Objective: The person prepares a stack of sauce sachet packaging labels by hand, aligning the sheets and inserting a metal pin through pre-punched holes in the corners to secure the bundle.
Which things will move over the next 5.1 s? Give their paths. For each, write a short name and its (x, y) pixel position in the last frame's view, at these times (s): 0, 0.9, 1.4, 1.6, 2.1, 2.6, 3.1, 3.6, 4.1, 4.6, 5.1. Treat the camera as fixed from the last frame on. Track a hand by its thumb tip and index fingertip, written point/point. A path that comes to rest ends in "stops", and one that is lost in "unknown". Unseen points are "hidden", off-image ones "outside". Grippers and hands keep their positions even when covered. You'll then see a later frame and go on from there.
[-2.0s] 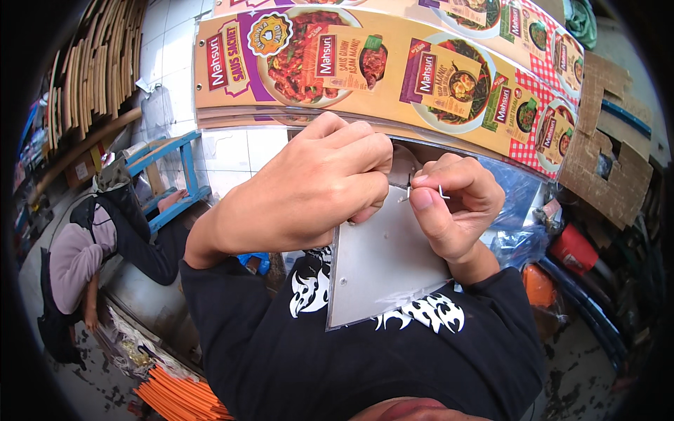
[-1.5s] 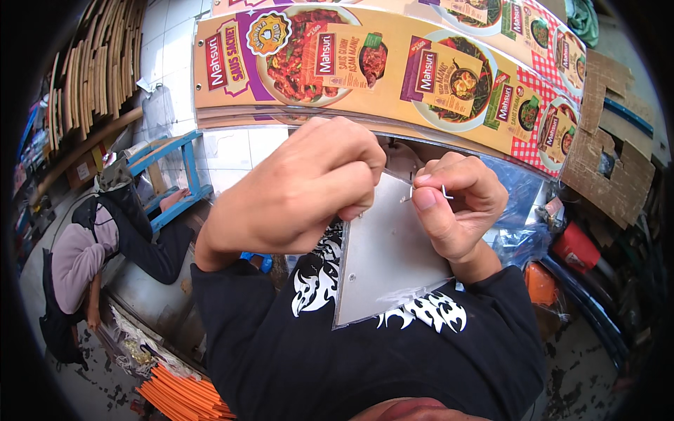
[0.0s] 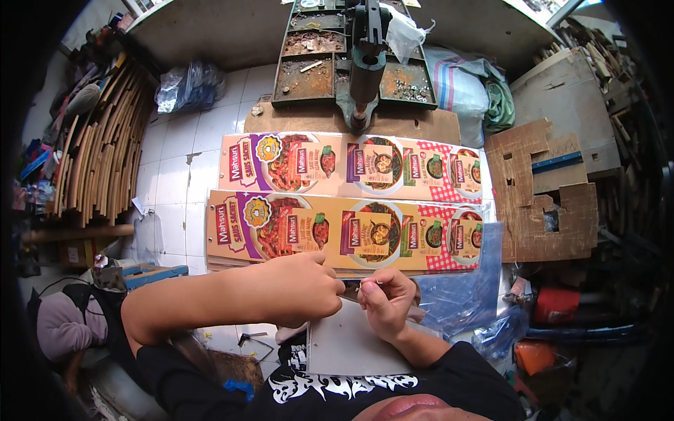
Mahsuri label sheet with grey back: (356, 342) (352, 342) (349, 338) (348, 338) (349, 341) (344, 342) (342, 345) (343, 349) (341, 348) stops
bent metal wire pin: (361, 284) (366, 280) (369, 278) (368, 278) (367, 281) (347, 300) (338, 308) (338, 317) (333, 325) (333, 322) (319, 309)
left hand: (306, 311)/(310, 307) (309, 312)/(309, 299) (306, 297)/(312, 289) (306, 310)/(323, 310) (315, 310)/(318, 308) (319, 314)/(319, 309) (324, 315)/(315, 300) (329, 324)/(323, 306) (321, 318)/(322, 311) (326, 315)/(327, 307) (318, 320)/(314, 304)
right hand: (365, 284)/(365, 285) (368, 280)/(369, 280) (366, 280)/(365, 279) (365, 278)/(364, 279) (366, 281)/(365, 282) (344, 298)/(346, 297) (336, 307)/(340, 306) (337, 314)/(336, 307) (350, 323)/(332, 310) (354, 324)/(337, 308) (330, 318)/(329, 307)

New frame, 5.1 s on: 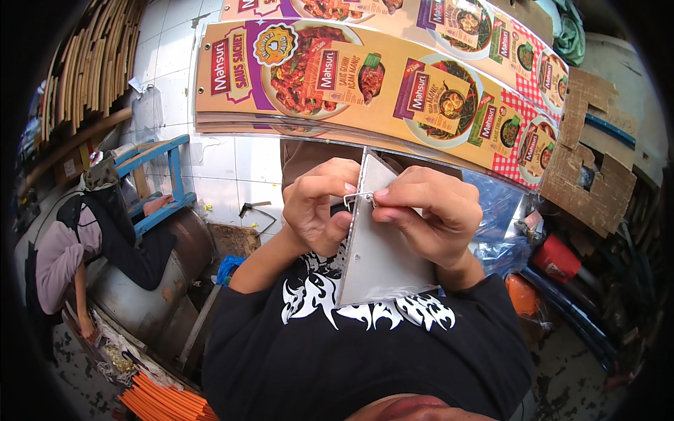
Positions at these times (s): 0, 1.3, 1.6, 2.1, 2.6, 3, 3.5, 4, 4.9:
Mahsuri label sheet with grey back: (383, 257) (379, 249) (375, 252) (376, 249) (378, 243) (374, 241) (370, 250) (369, 251) (367, 242)
bent metal wire pin: (358, 197) (339, 186) (332, 176) (335, 173) (353, 180) (351, 180) (351, 198) (340, 191) (331, 184)
left hand: (353, 214)/(349, 187) (341, 210)/(335, 199) (334, 191)/(331, 182) (330, 173)/(323, 170) (337, 182)/(336, 186) (337, 177)/(338, 173) (336, 187)/(338, 181) (338, 189)/(330, 185) (318, 195)/(284, 167)
right hand: (372, 213)/(378, 197) (369, 187)/(362, 177) (361, 198)/(354, 188) (368, 189)/(355, 182) (369, 186)/(349, 151) (361, 194)/(357, 171) (369, 208)/(368, 200) (349, 218)/(354, 203) (355, 197)/(354, 189)

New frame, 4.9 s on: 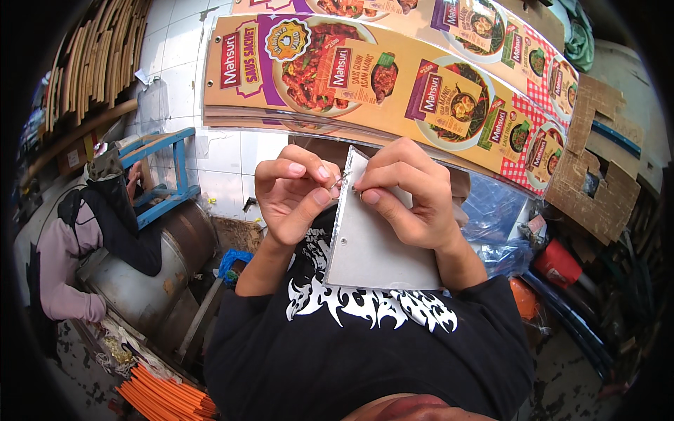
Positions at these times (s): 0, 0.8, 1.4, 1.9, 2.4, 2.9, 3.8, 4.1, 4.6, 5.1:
Mahsuri label sheet with grey back: (375, 242) (376, 243) (375, 243) (376, 240) (384, 231) (458, 198) (353, 77) (372, 57) (359, 18) (411, 70)
bent metal wire pin: (341, 183) (332, 184) (335, 181) (320, 195) (282, 137) (251, 124) (159, 151) (113, 129) (119, 122) (113, 92)
left hand: (327, 193)/(295, 164) (311, 194)/(294, 148) (334, 199)/(321, 183) (319, 174)/(313, 163) (252, 137)/(238, 125) (227, 124)/(218, 115) (149, 161)/(133, 162) (104, 145)/(83, 145) (111, 138)/(103, 143) (97, 115)/(73, 118)
right hand: (364, 196)/(364, 189) (361, 193)/(357, 183) (361, 191)/(360, 182) (366, 183)/(365, 174) (369, 174)/(368, 143) (463, 133)/(464, 110) (225, 29)/(242, 10) (217, 6)/outside (192, 43)/(184, 38) (231, 99)/(235, 91)

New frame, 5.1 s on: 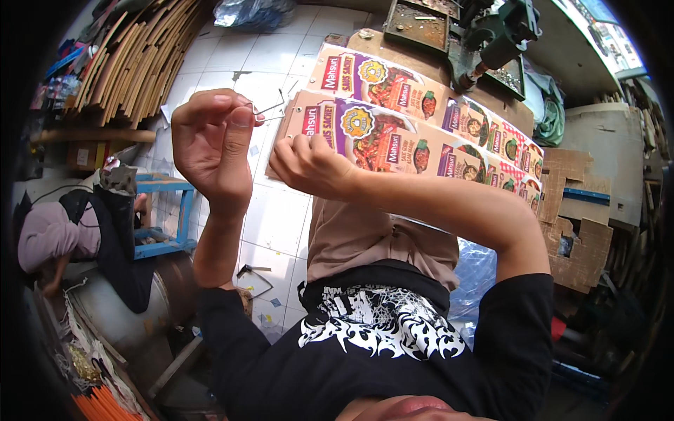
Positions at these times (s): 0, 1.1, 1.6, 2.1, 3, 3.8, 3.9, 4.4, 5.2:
Mahsuri label sheet with grey back: (427, 160) (422, 165) (404, 158) stops
Mahsuri label sheet: (442, 107) (442, 107) (442, 107) (441, 111) (454, 95) (459, 202) (462, 198) (453, 198) (456, 197)
bent metal wire pin: (270, 105) (259, 117) (448, 184) hidden hidden (561, 181) (521, 173) (469, 161) (480, 149)
left hand: (240, 113)/(223, 98) (241, 115)/(238, 109) (430, 184)/(428, 172) (312, 64)/(295, 51) (312, 54)/(311, 55) (431, 147)/(434, 137) (432, 141)/(432, 133) (430, 141)/(433, 131) (434, 144)/(437, 136)
right hand: (291, 159)/(297, 154) (531, 193)/(548, 184) (440, 191)/(428, 163) (545, 163)/(541, 160) (560, 171)/(555, 162) (553, 177)/(558, 159) (514, 173)/(519, 148) (455, 162)/(457, 146) (472, 156)/(469, 146)

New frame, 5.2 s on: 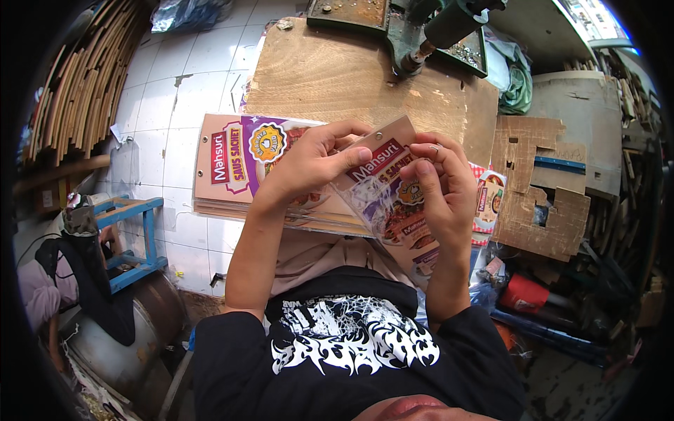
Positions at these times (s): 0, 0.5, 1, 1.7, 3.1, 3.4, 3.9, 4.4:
Mahsuri label sheet: (402, 210) (401, 201) (406, 204) (385, 204) (372, 201) (367, 197) (419, 171) (429, 188)
bent metal wire pin: (430, 152) (428, 143) (418, 139) (388, 148) (383, 147) (380, 147) (377, 151) (372, 147)
left hand: (371, 152)/(377, 137) (360, 159)/(371, 136) (371, 165)/(378, 141) (363, 158)/(367, 140) (365, 158)/(372, 136) (363, 162)/(369, 135) stops
right hand: (419, 162)/(415, 149) (415, 146)/(428, 125) (414, 149)/(427, 130) (387, 159)/(390, 148) (384, 160)/(385, 148) (382, 160)/(380, 147) (383, 172)/(376, 154) (374, 163)/(375, 149)

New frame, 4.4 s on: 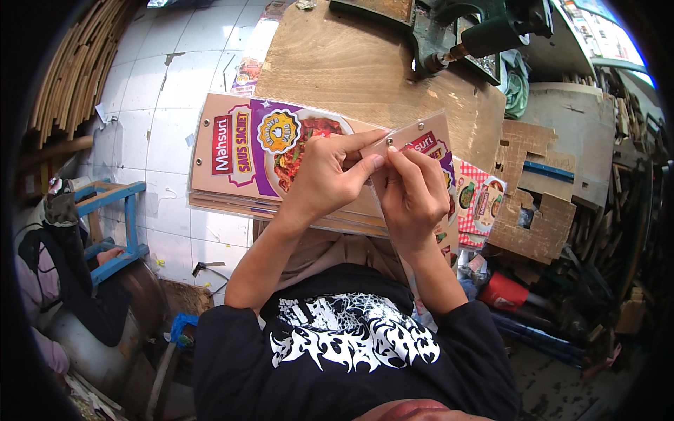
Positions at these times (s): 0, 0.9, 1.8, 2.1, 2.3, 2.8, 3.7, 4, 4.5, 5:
Mahsuri label sheet: (449, 195) (415, 228) (408, 223) (408, 221) (408, 223) (402, 225) (403, 226) (401, 229) stops
bent metal wire pin: (391, 146) (405, 168) (430, 152) (428, 152) (427, 153) (414, 157) (421, 160) (414, 163) (410, 163) (405, 162)
left hand: (378, 160)/(385, 133) (375, 160)/(382, 121) (382, 176)/(395, 151) (382, 176)/(396, 150) (382, 176)/(397, 146) (377, 179)/(392, 150) stops
right hand: (390, 163)/(395, 150) (409, 182)/(412, 175) (425, 169)/(430, 160) (420, 170)/(427, 160) (420, 169)/(424, 162) (419, 178)/(417, 159) (417, 171)/(425, 165) (412, 175)/(421, 166) (406, 181)/(411, 169) (409, 185)/(404, 169)

